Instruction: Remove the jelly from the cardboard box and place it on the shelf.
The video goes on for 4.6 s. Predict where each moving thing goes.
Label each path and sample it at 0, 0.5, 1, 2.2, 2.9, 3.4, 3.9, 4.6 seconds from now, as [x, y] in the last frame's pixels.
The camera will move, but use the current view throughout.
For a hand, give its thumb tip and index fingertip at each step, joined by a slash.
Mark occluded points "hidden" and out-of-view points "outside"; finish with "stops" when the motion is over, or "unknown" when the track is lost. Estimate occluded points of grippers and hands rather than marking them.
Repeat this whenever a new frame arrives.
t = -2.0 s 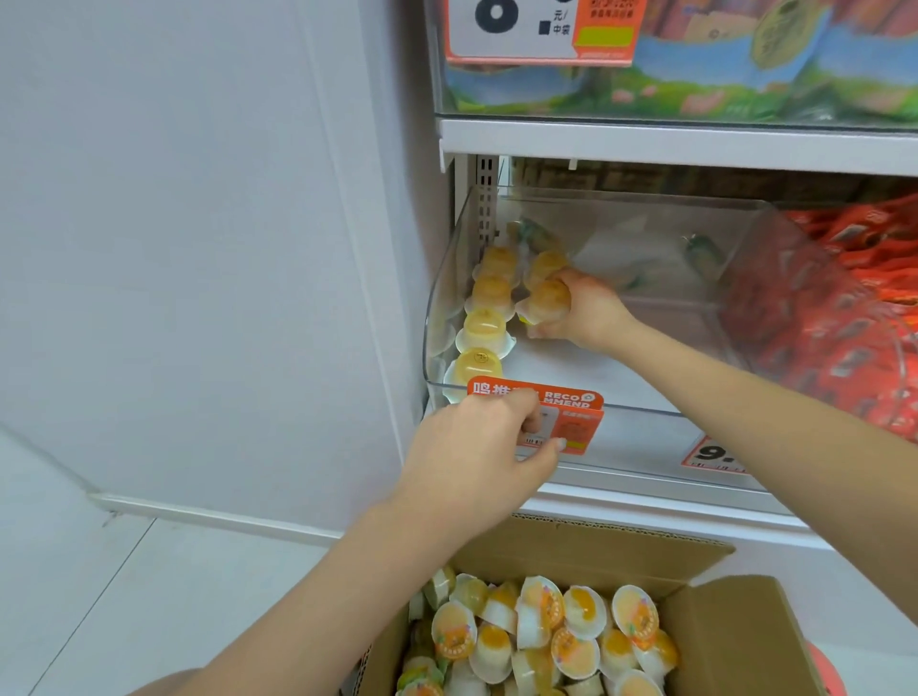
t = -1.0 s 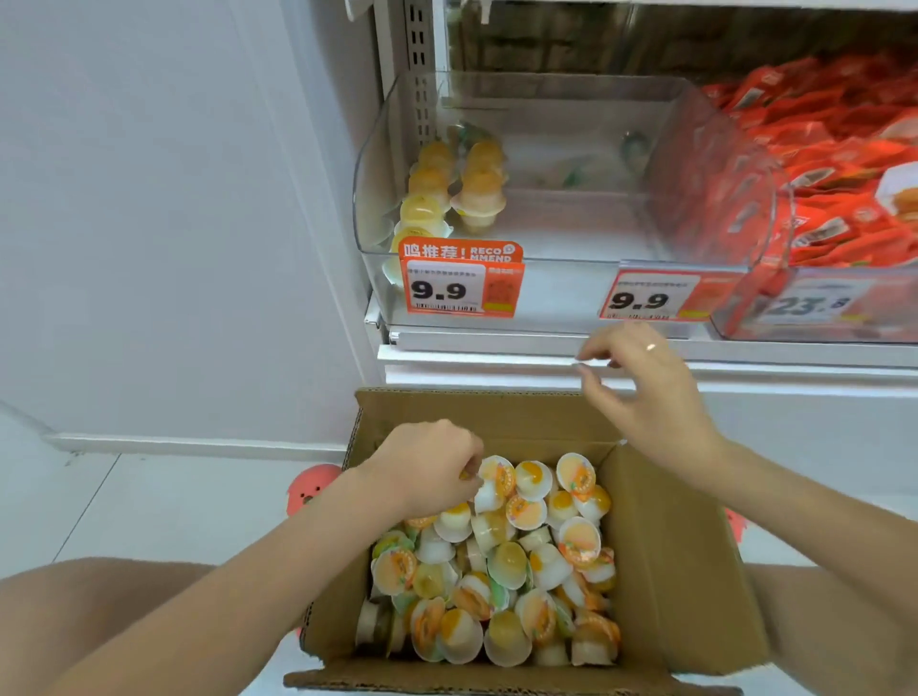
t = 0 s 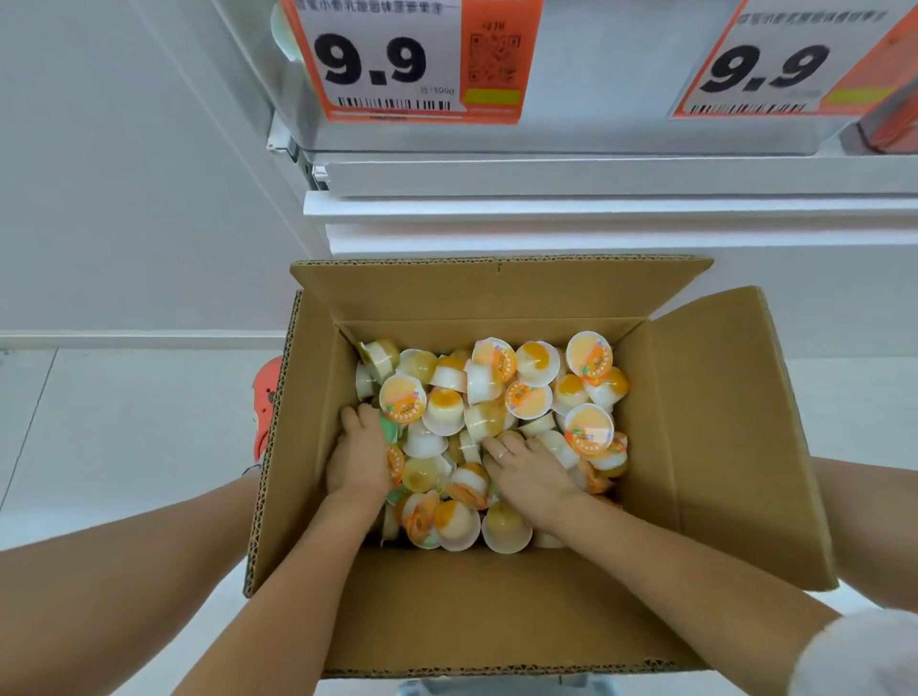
yellow jelly cup: [506, 454] [505, 451] [506, 451] outside hidden outside outside outside
yellow jelly cup: [389, 426] [390, 445] [400, 433] [611, 93] [633, 3] outside outside hidden
left hand: [372, 456]/[363, 411] [372, 438]/[363, 409] [390, 420]/[381, 434] unknown
right hand: [505, 482]/[486, 458] [509, 506]/[516, 487] [510, 473]/[515, 465] [672, 188]/outside [750, 42]/outside outside [427, 27]/outside [606, 351]/[606, 345]

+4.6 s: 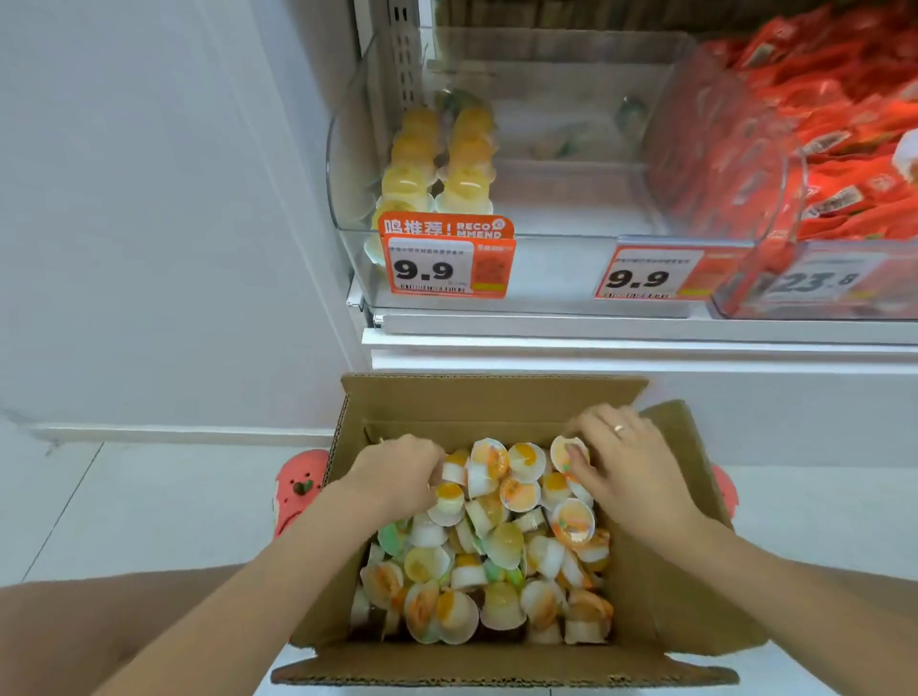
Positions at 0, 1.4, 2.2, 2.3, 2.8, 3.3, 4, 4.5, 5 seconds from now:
yellow jelly cup: hidden hidden [474, 455] [496, 439] [600, 337] [610, 297] [564, 283] [483, 202] [466, 227]
yellow jelly cup: hidden hidden [419, 476] [434, 447] [532, 344] [542, 301] [503, 306] hidden hidden
left hand: [426, 485]/[432, 480] [405, 530]/[386, 503] [412, 463]/[422, 454] [425, 433]/[439, 432] [574, 343]/[568, 314] [582, 323]/[589, 288] [564, 298]/[532, 294] [436, 294]/[418, 278] [427, 306]/[412, 283]
right hand: [571, 442]/[571, 438] [406, 498]/[376, 478] [459, 490]/[451, 434] [481, 475]/[481, 403] [552, 394]/[574, 279] [571, 354]/[566, 266] [516, 345]/[511, 252] [492, 239]/[449, 191] [455, 248]/[426, 226]

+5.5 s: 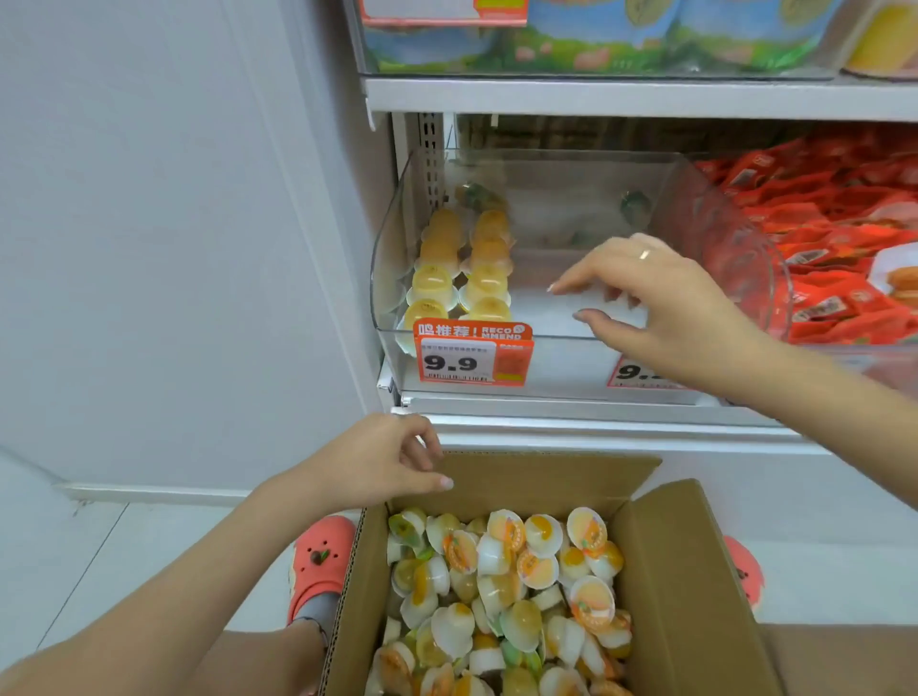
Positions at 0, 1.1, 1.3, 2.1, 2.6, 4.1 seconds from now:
yellow jelly cup: hidden hidden hidden [578, 660] [568, 655] [569, 358]
yellow jelly cup: hidden hidden hidden [418, 651] [420, 654] [538, 402]
left hand: [456, 483]/[442, 460] [404, 673]/[419, 636] [409, 681]/[412, 645] [429, 657]/[413, 623] [421, 663]/[414, 646] [560, 354]/[579, 346]
right hand: [582, 313]/[558, 290] [482, 618]/[469, 603] [518, 640]/[505, 626] [577, 680]/[549, 628] [564, 685]/[549, 634] [559, 396]/[565, 319]

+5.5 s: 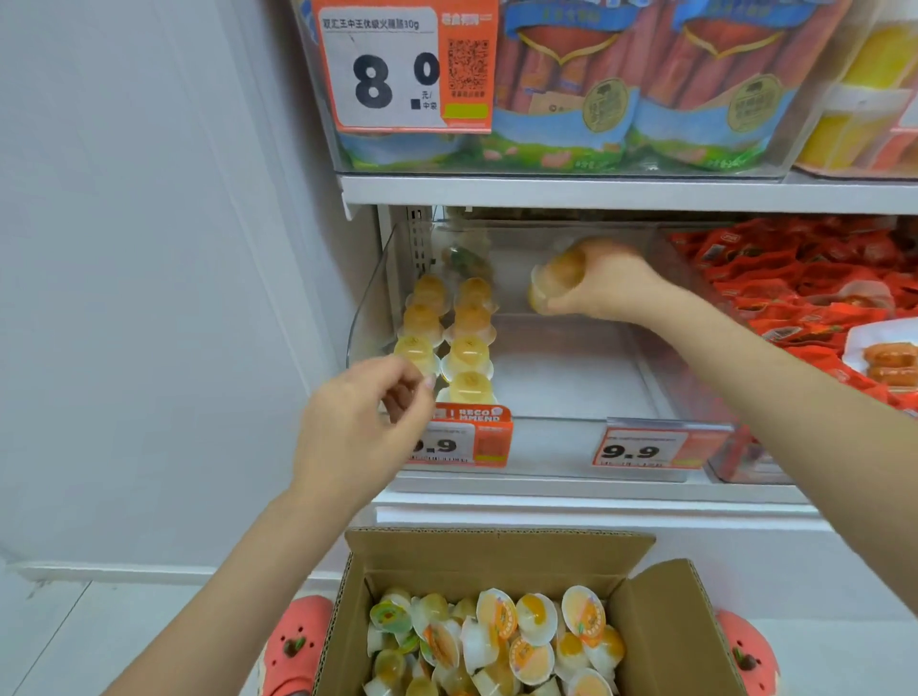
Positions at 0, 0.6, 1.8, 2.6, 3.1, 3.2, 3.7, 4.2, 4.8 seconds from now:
yellow jelly cup: [562, 273] [524, 296] stops
yellow jelly cup: [542, 294] hidden [521, 333] stops
yellow jelly cup: hidden hidden hidden outside outside outside [538, 607] [571, 448] [577, 454]
yellow jelly cup: hidden hidden hidden hidden hidden outside [470, 614] [512, 483] [527, 479]
left hand: [426, 373]/[422, 397] [405, 377]/[395, 403] [442, 651]/[443, 666] outside outside outside [452, 593]/[437, 605] [500, 463]/[505, 444] [538, 443]/[582, 443]
right hand: [530, 302]/[556, 292] [506, 325]/[529, 284] [572, 617]/[571, 607] outside/[515, 689] outside outside [540, 578]/[510, 579] [533, 497]/[547, 403] [538, 507]/[540, 417]

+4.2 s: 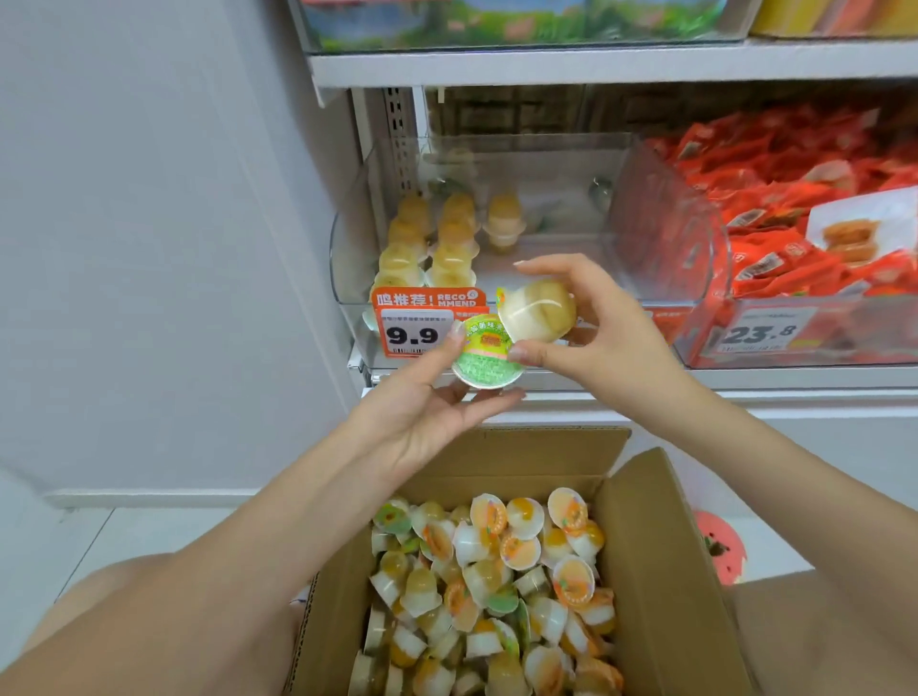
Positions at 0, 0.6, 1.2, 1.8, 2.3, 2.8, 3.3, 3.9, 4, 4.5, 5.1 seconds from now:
yellow jelly cup: [538, 311] [541, 312] [567, 277] [510, 241] stops
yellow jelly cup: [486, 353] [496, 335] [518, 291] [501, 263] [500, 263] [501, 263] [507, 268] stops
left hand: [473, 332]/[481, 325] [505, 303]/[548, 308] [509, 313]/[506, 338] [470, 288]/[447, 341] [470, 290]/[451, 337] [467, 293]/[447, 342] [463, 368]/[446, 382] [426, 604]/[435, 579] [424, 598]/[437, 573] [458, 604]/[461, 601] [472, 634]/[470, 598]
right hand: [502, 354]/[515, 272] [505, 359]/[508, 282] [520, 312]/[535, 252] [493, 272]/[510, 228] [494, 270]/[516, 224] [495, 262]/[515, 229] [558, 247]/[547, 214] [551, 616]/[538, 584] [542, 627]/[530, 601] [515, 610]/[511, 587] [515, 595]/[521, 602]

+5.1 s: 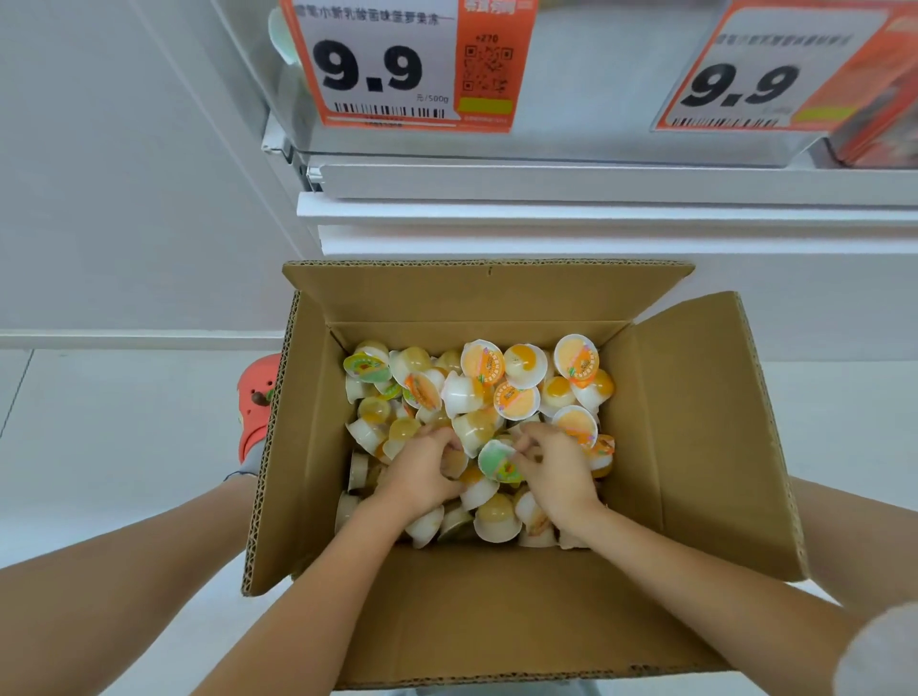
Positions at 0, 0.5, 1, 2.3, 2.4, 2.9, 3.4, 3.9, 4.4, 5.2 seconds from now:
yellow jelly cup: [501, 461] [457, 470] [435, 469] [541, 372] [578, 339] [627, 92] [651, 68] outside outside outside
yellow jelly cup: hidden hidden hidden [577, 323] [594, 267] outside outside outside outside outside
left hand: [463, 485]/[461, 450] [468, 500]/[462, 454] [453, 496]/[435, 454] [610, 413]/[577, 281] [669, 375]/[605, 223] [687, 158]/outside [707, 186]/outside [454, 105]/[433, 38] [466, 131]/[439, 49] [375, 379]/[391, 359]
right hand: [511, 449]/[518, 457] [486, 462]/[482, 453] [492, 459]/[501, 448] [587, 283]/[573, 295] [598, 254]/[572, 243] outside [597, 89]/outside outside [530, 3]/outside [638, 151]/[609, 133]

